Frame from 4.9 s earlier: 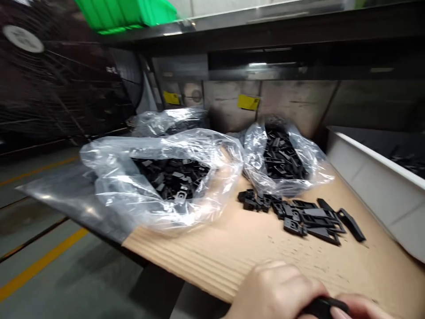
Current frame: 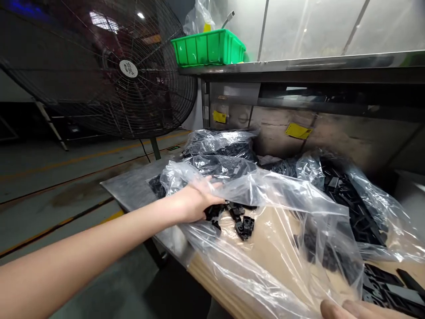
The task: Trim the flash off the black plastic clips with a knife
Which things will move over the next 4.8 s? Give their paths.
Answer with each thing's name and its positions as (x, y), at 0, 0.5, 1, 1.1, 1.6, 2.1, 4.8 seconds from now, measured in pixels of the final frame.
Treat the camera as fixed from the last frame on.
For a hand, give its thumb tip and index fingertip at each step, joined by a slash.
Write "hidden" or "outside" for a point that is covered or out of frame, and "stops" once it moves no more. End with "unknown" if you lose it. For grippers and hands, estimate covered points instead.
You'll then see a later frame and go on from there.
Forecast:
large clear plastic bag of small black clips: (249, 226) (227, 229) (232, 226) (232, 227) (225, 233) (216, 227) (245, 228)

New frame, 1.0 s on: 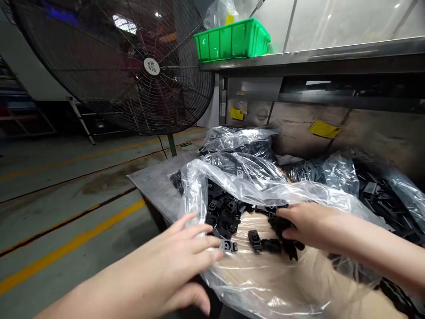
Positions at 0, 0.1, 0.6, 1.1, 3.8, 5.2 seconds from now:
large clear plastic bag of small black clips: (256, 226) (255, 227) (251, 232) (242, 226) (269, 229) (266, 220)
left hand: (215, 294)/(229, 259) (198, 224)/(199, 204) (176, 221)/(183, 204) (172, 222)/(181, 216) (268, 178)/(272, 157) (270, 183)/(268, 178)
right hand: (289, 233)/(279, 224) (256, 207)/(253, 199) (268, 233)/(262, 226) (234, 177)/(239, 184) unknown

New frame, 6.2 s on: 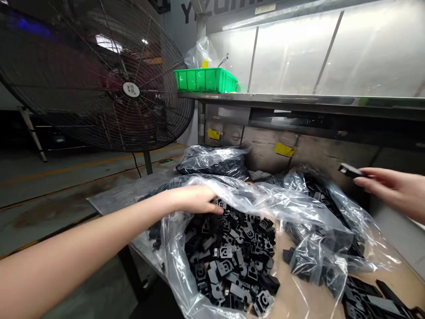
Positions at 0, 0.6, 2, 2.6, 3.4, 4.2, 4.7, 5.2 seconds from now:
large clear plastic bag of small black clips: (232, 244) (234, 233) (236, 265) (233, 230) (226, 218) (224, 234) (226, 243) (221, 243)
left hand: (223, 212)/(226, 201) (230, 162)/(224, 154) (194, 288)/(214, 238) (178, 205)/(178, 215) (164, 236)/(173, 261) unknown

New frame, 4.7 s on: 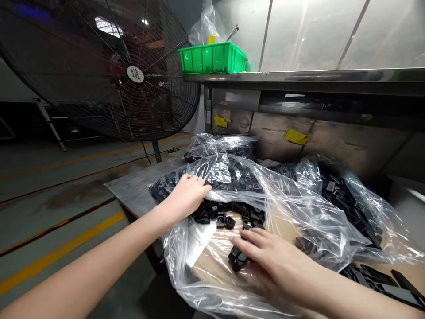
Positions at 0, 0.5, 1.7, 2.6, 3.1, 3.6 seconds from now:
large clear plastic bag of small black clips: (236, 226) (233, 226) (232, 236) (235, 233) (232, 230) (237, 235)
left hand: (203, 195)/(212, 194) (205, 158)/(205, 164) (205, 169)/(206, 171) (210, 159)/(210, 168) (196, 162)/(196, 166) (177, 202)/(172, 172)
right hand: (245, 264)/(230, 242) (209, 263)/(204, 235) (216, 221)/(208, 220) unknown

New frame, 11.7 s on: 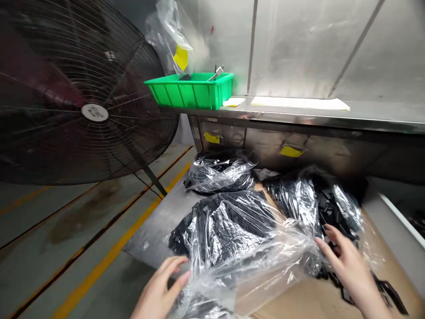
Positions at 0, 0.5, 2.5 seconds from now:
large clear plastic bag of small black clips: (229, 248) (224, 239) (231, 223)
left hand: (194, 273)/(196, 265) (234, 242)/(240, 252) unknown
right hand: (321, 241)/(322, 230) (245, 286)/(242, 273) unknown

